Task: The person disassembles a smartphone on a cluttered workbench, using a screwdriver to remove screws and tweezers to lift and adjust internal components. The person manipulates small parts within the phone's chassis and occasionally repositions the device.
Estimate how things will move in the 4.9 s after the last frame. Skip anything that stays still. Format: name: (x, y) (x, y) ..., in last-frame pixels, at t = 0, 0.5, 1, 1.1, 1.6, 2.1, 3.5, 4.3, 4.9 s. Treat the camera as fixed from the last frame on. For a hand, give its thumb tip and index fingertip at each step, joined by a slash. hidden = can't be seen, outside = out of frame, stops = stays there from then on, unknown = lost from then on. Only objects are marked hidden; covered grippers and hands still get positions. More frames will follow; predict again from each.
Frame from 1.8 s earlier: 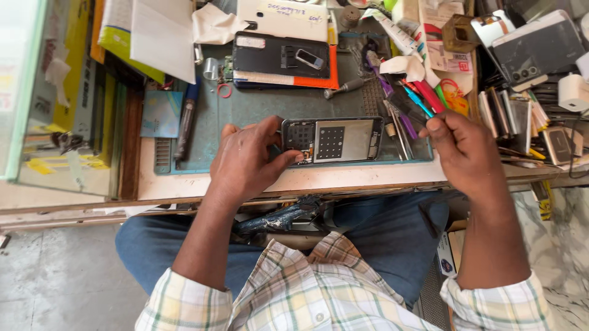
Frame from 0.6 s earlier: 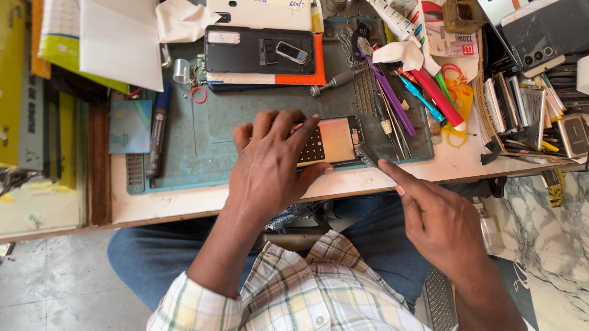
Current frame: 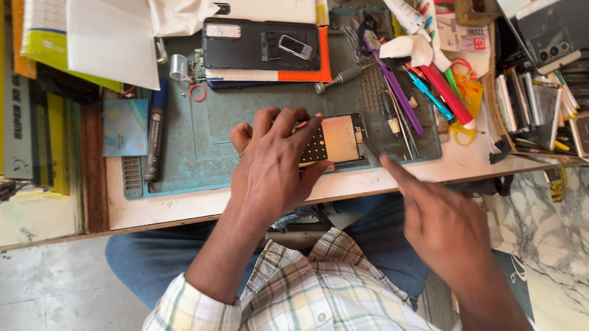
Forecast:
small black cleaning brush: (375, 159) (374, 152) (378, 143) (370, 122) (368, 117) (364, 124) (345, 177) (363, 177) (340, 173)
left hand: (328, 169)/(316, 118) (328, 170)/(318, 115) (330, 170)/(321, 115) (328, 169)/(318, 115) (326, 169)/(317, 118) (324, 168)/(316, 117) (304, 152)/(315, 121) (299, 145)/(313, 123) (298, 144)/(313, 119)
right hand: (407, 194)/(387, 152) (408, 189)/(388, 151) (409, 184)/(388, 145) (403, 161)/(383, 125) (399, 156)/(380, 122) (392, 164)/(374, 128) (387, 184)/(355, 172) (397, 183)/(371, 173) (376, 180)/(351, 171)

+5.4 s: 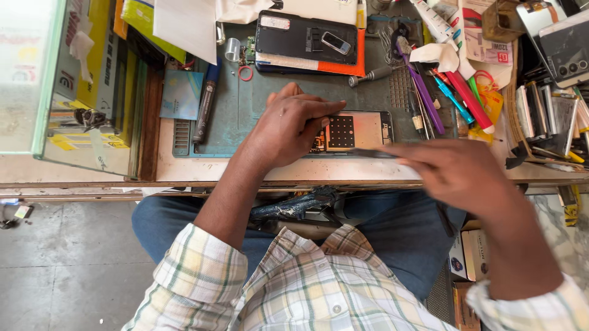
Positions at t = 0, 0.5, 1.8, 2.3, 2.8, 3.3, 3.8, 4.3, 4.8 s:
small black cleaning brush: (379, 154) (389, 154) (348, 161) (325, 160) (352, 97) (294, 126) (289, 114) (290, 107) (298, 95)
left hand: (322, 122)/(341, 103) (323, 123)/(341, 103) (334, 106)/(333, 106) (317, 90)/(332, 105) (362, 206)/(361, 154) (376, 207)/(369, 145) (377, 215)/(367, 146) (378, 218)/(368, 145) (380, 216)/(372, 144)
right hand: (408, 161)/(389, 151) (418, 164)/(394, 150) (377, 171)/(352, 154) (354, 169)/(332, 156) (379, 104)/(375, 90) (299, 121)/(316, 103) (284, 118)/(300, 102) (285, 112)/(301, 100) (305, 91)/(319, 87)

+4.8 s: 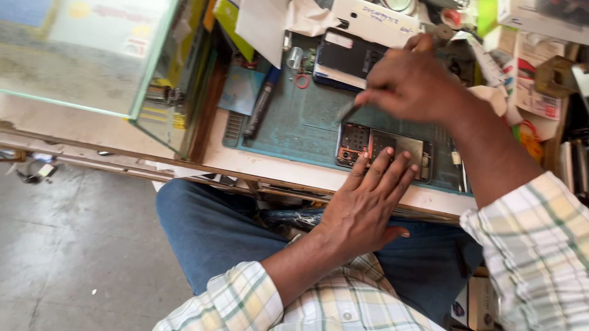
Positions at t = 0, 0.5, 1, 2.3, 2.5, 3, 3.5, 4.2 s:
small black cleaning brush: (352, 108) (340, 136) (340, 129) (370, 97) (364, 102) (493, 103) hidden hidden
black phone back cover with camera trim: (363, 58) (360, 71) (397, 38) (397, 38) (397, 38) (397, 38) (408, 47) (389, 85)
left hand: (406, 236)/(415, 166) (402, 235)/(413, 166) (400, 238)/(412, 167) (406, 238)/(417, 166) (407, 238)/(415, 167) (407, 234)/(410, 165) (361, 164)/(350, 103) (353, 138)/(323, 81)
right hand: (361, 105)/(373, 105) (349, 137)/(368, 124) (342, 129)/(362, 115) (377, 96)/(397, 90) (382, 97)/(383, 98) (475, 113)/(491, 107) (421, 90)/(436, 46) (406, 129)/(413, 77)

